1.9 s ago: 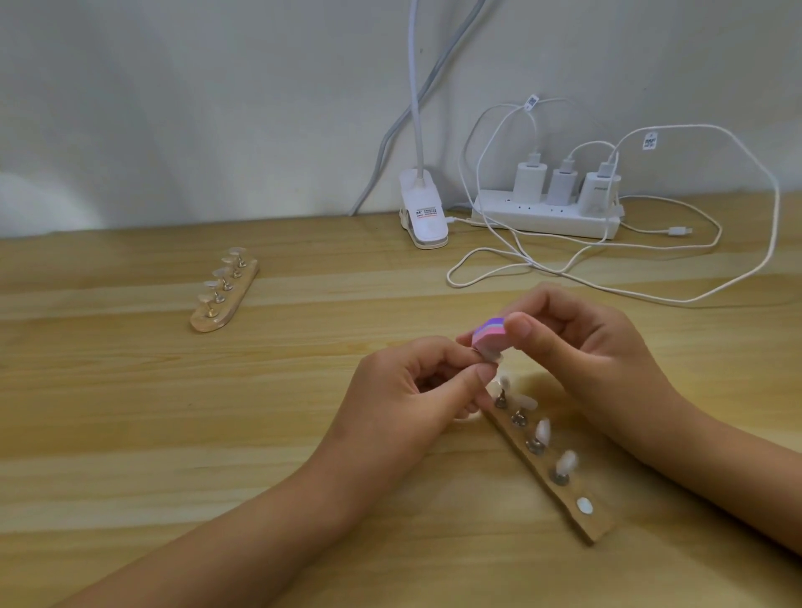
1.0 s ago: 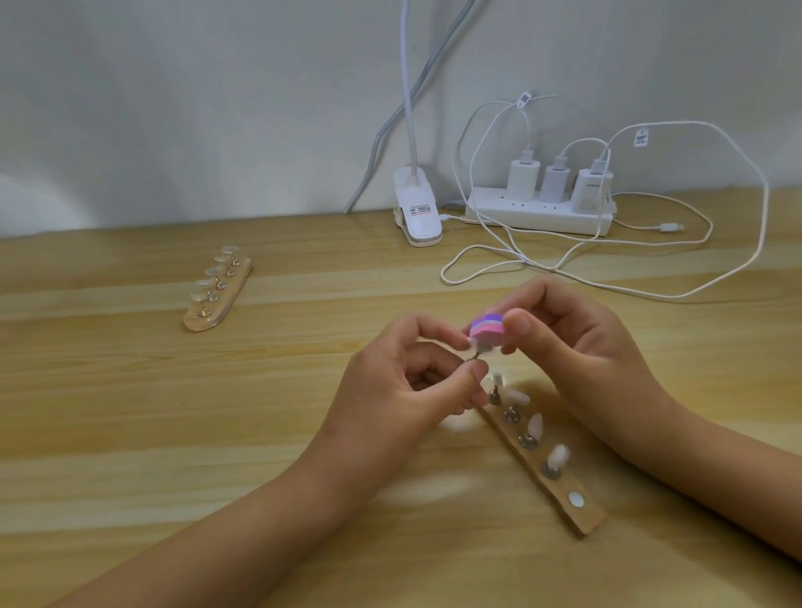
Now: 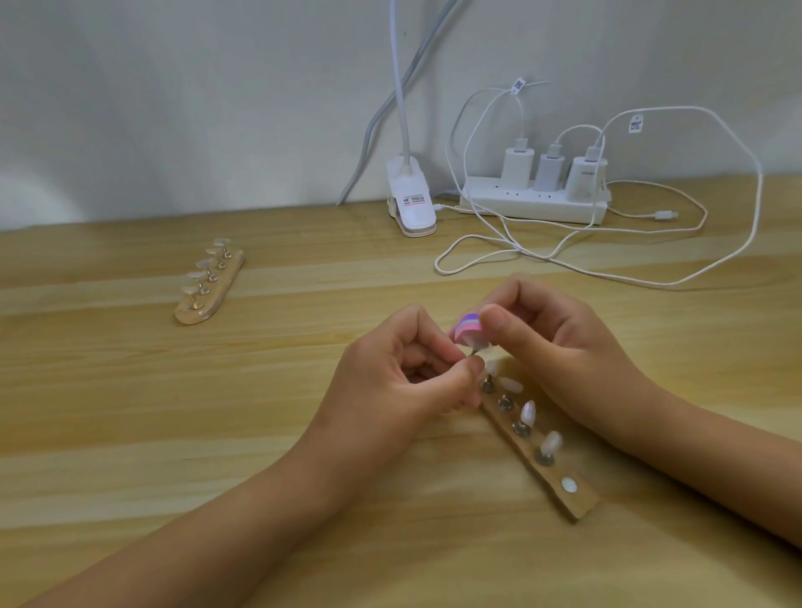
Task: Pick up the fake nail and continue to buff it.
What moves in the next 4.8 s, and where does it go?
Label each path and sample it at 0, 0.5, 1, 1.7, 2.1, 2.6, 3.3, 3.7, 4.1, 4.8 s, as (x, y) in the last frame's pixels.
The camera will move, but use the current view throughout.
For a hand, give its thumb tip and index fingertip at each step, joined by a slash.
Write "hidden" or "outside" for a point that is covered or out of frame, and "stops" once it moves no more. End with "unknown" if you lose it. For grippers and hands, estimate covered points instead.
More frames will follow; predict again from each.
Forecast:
purple and pink nail buffer: (470, 328) (472, 326) (473, 321) (470, 313) (480, 304) (482, 303) (488, 289) (476, 313) (468, 316) (469, 315)
almond fake nail on metal stand: (476, 343) (476, 344) (471, 338) (454, 321) (454, 320) (454, 322) (460, 320) stops
left hand: (487, 365)/(461, 366) (482, 366)/(452, 368) (476, 356)/(450, 362) (459, 343)/(437, 350) (461, 339)/(444, 336) (464, 337)/(457, 344) (455, 336)/(455, 332) (464, 340)/(452, 343) stops
right hand: (475, 313)/(476, 326) (473, 313)/(478, 329) (473, 310)/(476, 317) (468, 317)/(478, 308) (477, 311)/(482, 293) (471, 315)/(467, 282) (512, 283)/(479, 273) (471, 308)/(481, 312) (461, 328)/(476, 310) (467, 328)/(474, 308)

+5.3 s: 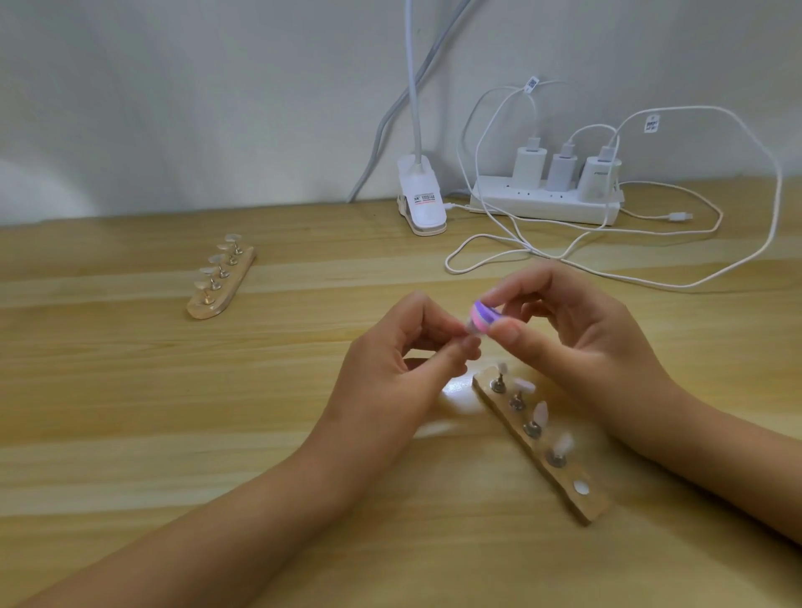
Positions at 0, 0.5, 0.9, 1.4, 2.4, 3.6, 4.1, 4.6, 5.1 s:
purple and pink nail buffer: (484, 317) (487, 312) (486, 313) (494, 309) (486, 315) (490, 308) (481, 326) (486, 335) (491, 313)
left hand: (479, 339)/(466, 346) (478, 341)/(468, 348) (479, 335)/(468, 340) (485, 341)/(475, 346) (480, 334)/(468, 341) (486, 343)/(475, 345) (487, 342)/(472, 341) (495, 354)/(484, 353) (488, 350)/(480, 349)
right hand: (483, 322)/(486, 305) (488, 309)/(484, 306) (488, 314)/(489, 307) (495, 301)/(495, 301) (482, 317)/(491, 318) (479, 344)/(479, 273) (481, 347)/(475, 280) (484, 351)/(468, 287) (492, 327)/(471, 278)

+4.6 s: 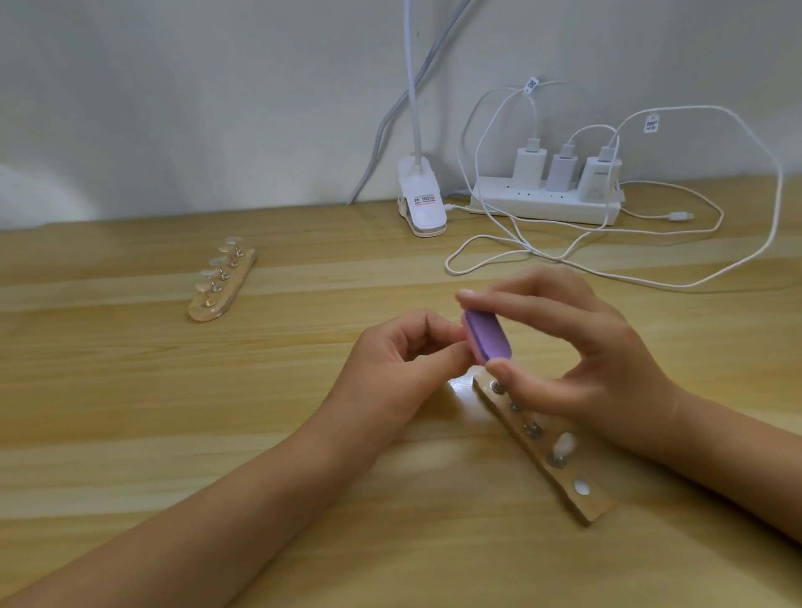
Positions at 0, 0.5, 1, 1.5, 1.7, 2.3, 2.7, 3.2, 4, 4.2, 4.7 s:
purple and pink nail buffer: (486, 336) (491, 314) (484, 326) (489, 320) (502, 291) (500, 308) (486, 328) (479, 327) (507, 322) (507, 317) (491, 314)
almond fake nail on metal stand: (472, 327) (475, 328) (472, 325) (468, 321) (467, 320) (475, 320) hidden hidden (490, 334) (484, 331) (483, 332)
left hand: (495, 356)/(484, 354) (488, 351)/(480, 350) (483, 344)/(474, 344) (481, 348)/(480, 345) (469, 339)/(472, 339) (475, 331)/(482, 325) (482, 340)/(497, 337) (478, 339)/(486, 336) (485, 345)/(487, 342) (485, 341)/(479, 341) (477, 340)/(484, 329)
right hand: (484, 352)/(468, 288) (492, 328)/(471, 279) (477, 341)/(468, 280) (486, 340)/(476, 270) (494, 315)/(491, 256) (509, 319)/(494, 288) (493, 337)/(478, 299) (483, 345)/(477, 298) (500, 310)/(482, 304) (516, 292)/(483, 297) (502, 321)/(481, 297)

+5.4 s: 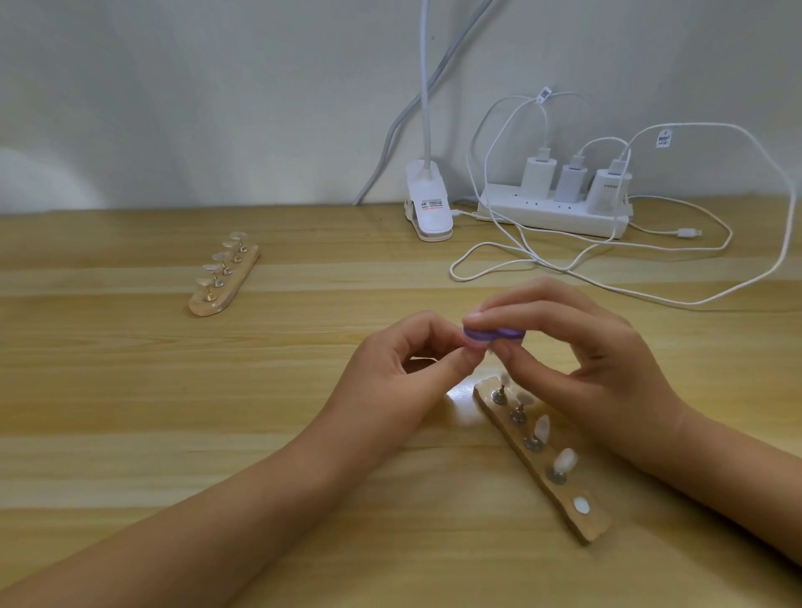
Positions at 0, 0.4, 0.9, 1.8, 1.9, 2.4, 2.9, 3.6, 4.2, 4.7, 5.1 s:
purple and pink nail buffer: (493, 335) (494, 362) (472, 373) (486, 306) (484, 316) (490, 316) (489, 327) (495, 333) (493, 335) (490, 318) (485, 317)
almond fake nail on metal stand: (486, 339) (485, 337) (447, 304) (476, 326) (478, 328) (489, 340) hidden hidden hidden (484, 339) (476, 334)
left hand: (489, 348)/(482, 363) (484, 345)/(484, 350) (448, 313)/(457, 315) (475, 336)/(475, 341) (468, 336)/(472, 340) (486, 350)/(480, 361) (472, 343)/(471, 352) (481, 351)/(483, 362) (483, 353)/(483, 363) (481, 351)/(482, 359) (475, 348)/(475, 350)
right hand: (494, 343)/(473, 320) (497, 336)/(473, 332) (499, 329)/(495, 339) (495, 322)/(469, 284) (485, 336)/(465, 296) (491, 332)/(474, 289) (493, 342)/(469, 301) (498, 345)/(466, 310) (499, 338)/(466, 310) (495, 335)/(469, 294) (489, 337)/(472, 294)

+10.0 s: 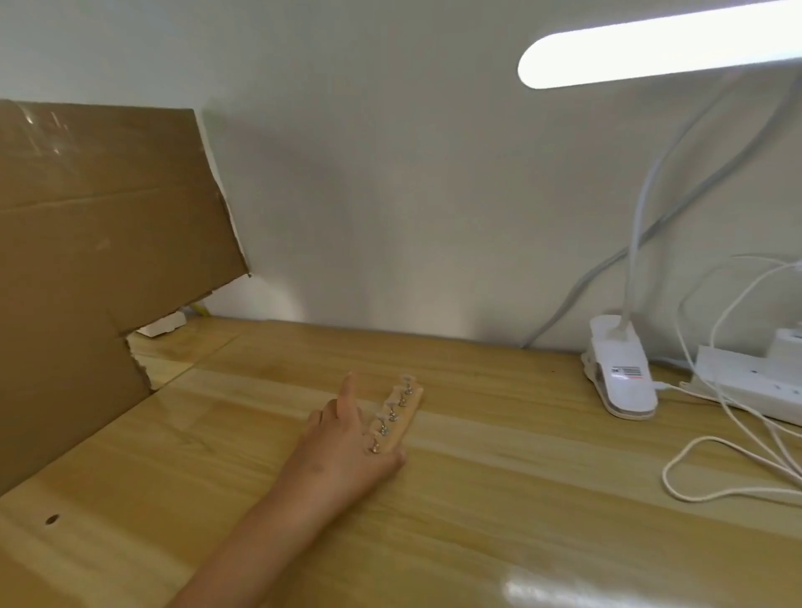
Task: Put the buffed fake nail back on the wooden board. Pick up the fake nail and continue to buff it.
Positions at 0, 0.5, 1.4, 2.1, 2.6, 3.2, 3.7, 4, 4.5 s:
rounded wooden nail holder board: (392, 424) outside outside outside stops
short clear fake nail on metal stand: (409, 381) (632, 516) outside outside (645, 540) (685, 573) hidden hidden hidden
left hand: (404, 449)/(345, 368) outside/(600, 510) outside outside outside outside outside outside outside

